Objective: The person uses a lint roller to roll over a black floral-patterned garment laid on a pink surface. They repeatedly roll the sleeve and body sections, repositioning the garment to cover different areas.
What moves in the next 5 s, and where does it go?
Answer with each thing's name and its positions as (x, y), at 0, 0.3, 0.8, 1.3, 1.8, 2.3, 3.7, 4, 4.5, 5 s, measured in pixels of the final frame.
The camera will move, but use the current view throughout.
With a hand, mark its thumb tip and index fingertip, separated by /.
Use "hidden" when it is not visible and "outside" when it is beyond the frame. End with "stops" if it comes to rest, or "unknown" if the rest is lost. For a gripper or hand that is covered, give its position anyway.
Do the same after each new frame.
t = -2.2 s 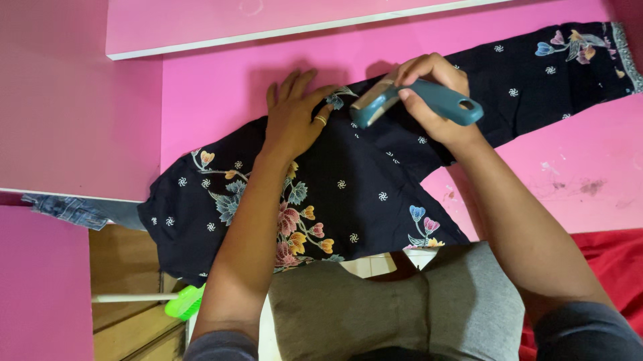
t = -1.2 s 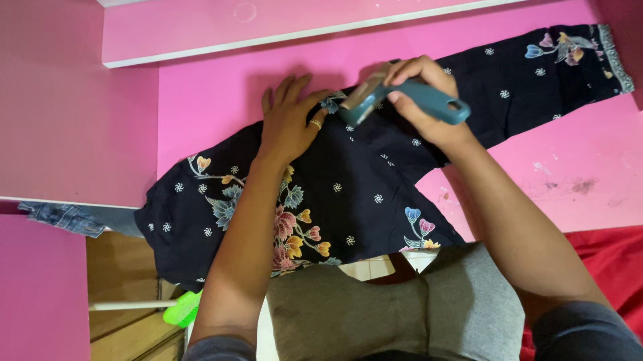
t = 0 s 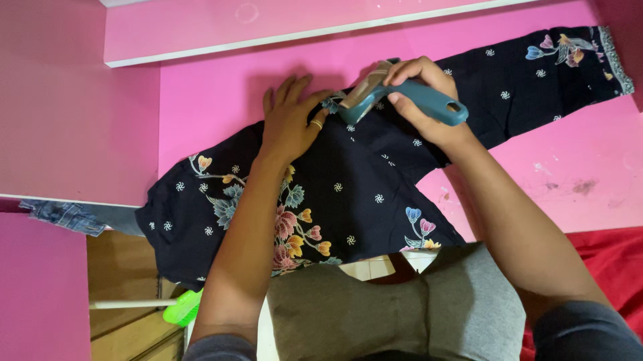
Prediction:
teal lint roller: (398, 93) (406, 96) (407, 94) (415, 94) (401, 93) (407, 94) (403, 92) (427, 88) stops
right hand: (397, 96)/(402, 85) (399, 95)/(405, 86) (399, 93)/(405, 86) (400, 88)/(405, 83) (394, 93)/(400, 82) (401, 91)/(406, 84) (409, 86)/(406, 88) (418, 78)/(417, 86) stops

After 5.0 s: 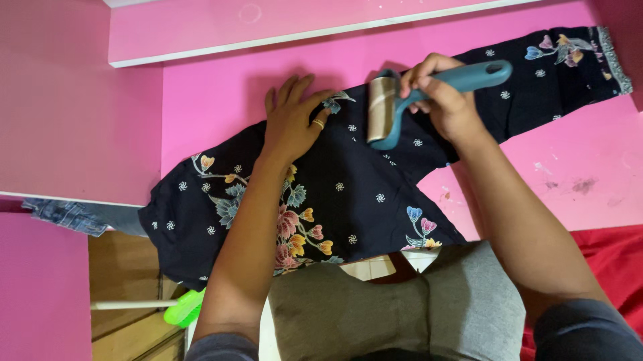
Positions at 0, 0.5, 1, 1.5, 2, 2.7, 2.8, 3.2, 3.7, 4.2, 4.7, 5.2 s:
teal lint roller: (426, 89) (423, 90) (424, 90) (430, 89) (421, 92) (414, 93) (403, 96) (400, 95) (406, 96) (405, 106) (390, 111) (394, 113)
left hand: (327, 115)/(330, 92) (326, 116)/(329, 93) (325, 116)/(329, 93) (326, 115)/(328, 94) (325, 115)/(327, 94) (326, 114)/(329, 92) (325, 115)/(328, 92) (326, 115)/(328, 92) (315, 104)/(320, 92) (331, 113)/(331, 106) stops
right hand: (423, 79)/(421, 85) (420, 79)/(418, 85) (418, 78)/(417, 86) (420, 77)/(417, 89) (414, 80)/(411, 87) (408, 84)/(407, 90) (403, 88)/(402, 92) (399, 91)/(398, 93) (400, 87)/(400, 93) (388, 100)/(400, 95) (378, 111)/(388, 99) (381, 107)/(390, 100)

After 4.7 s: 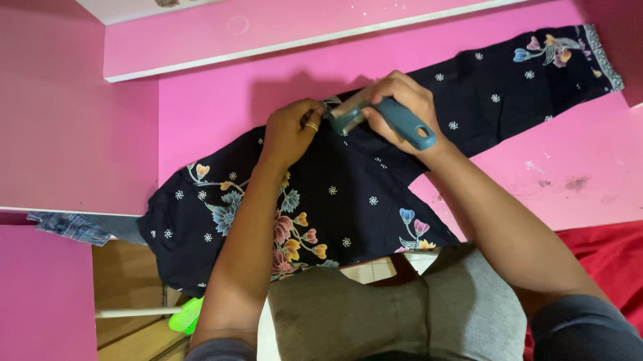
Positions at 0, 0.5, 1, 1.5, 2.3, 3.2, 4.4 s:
left hand: (321, 113)/(323, 107) (323, 110)/(323, 104) (322, 111)/(323, 106) (322, 109)/(322, 105) (322, 110)/(322, 105) (321, 110)/(322, 105) (318, 133)/(316, 110)

